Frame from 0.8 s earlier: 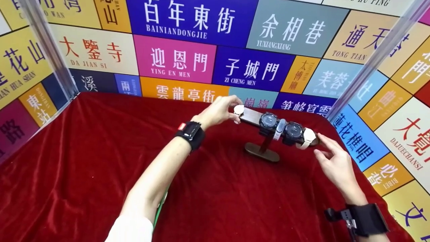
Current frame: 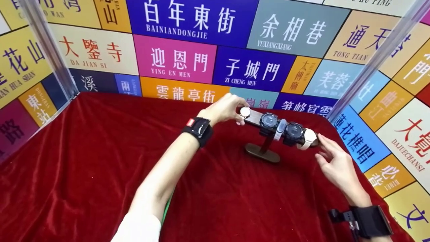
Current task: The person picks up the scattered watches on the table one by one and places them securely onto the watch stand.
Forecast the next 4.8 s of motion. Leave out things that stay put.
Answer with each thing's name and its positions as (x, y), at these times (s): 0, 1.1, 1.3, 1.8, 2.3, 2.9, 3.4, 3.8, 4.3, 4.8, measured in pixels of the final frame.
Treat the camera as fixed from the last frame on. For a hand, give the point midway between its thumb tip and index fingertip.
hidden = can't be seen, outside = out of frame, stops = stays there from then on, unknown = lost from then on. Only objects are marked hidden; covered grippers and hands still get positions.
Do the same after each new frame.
small white watch with thin strap: (245, 113) (254, 116) stops
cream watch with large round face: hidden hidden hidden (158, 194) (158, 194) (155, 197) (166, 183) (176, 172) (218, 162) (231, 178)
left hand: (252, 112) (261, 117) (263, 116) (204, 141) (175, 187) (165, 187) (169, 184) (184, 167) (229, 158) (242, 175)
right hand: (320, 141) (319, 141) (318, 141) (325, 142) (282, 184) (262, 193) (254, 196) (252, 192) (247, 173) (249, 169)

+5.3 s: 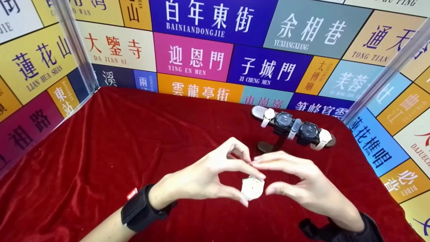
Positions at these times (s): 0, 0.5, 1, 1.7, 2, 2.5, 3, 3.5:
cream watch with large round face: (253, 188) (247, 196) (251, 171) (241, 161) (244, 159) (241, 119) (252, 106) (255, 109)
left hand: (259, 188) (251, 195) (246, 162) (250, 156) (252, 154) (247, 118) (259, 103) (262, 108)
right hand: (266, 176) (259, 188) (259, 167) (252, 160) (256, 160) (334, 132) (336, 137) (334, 140)

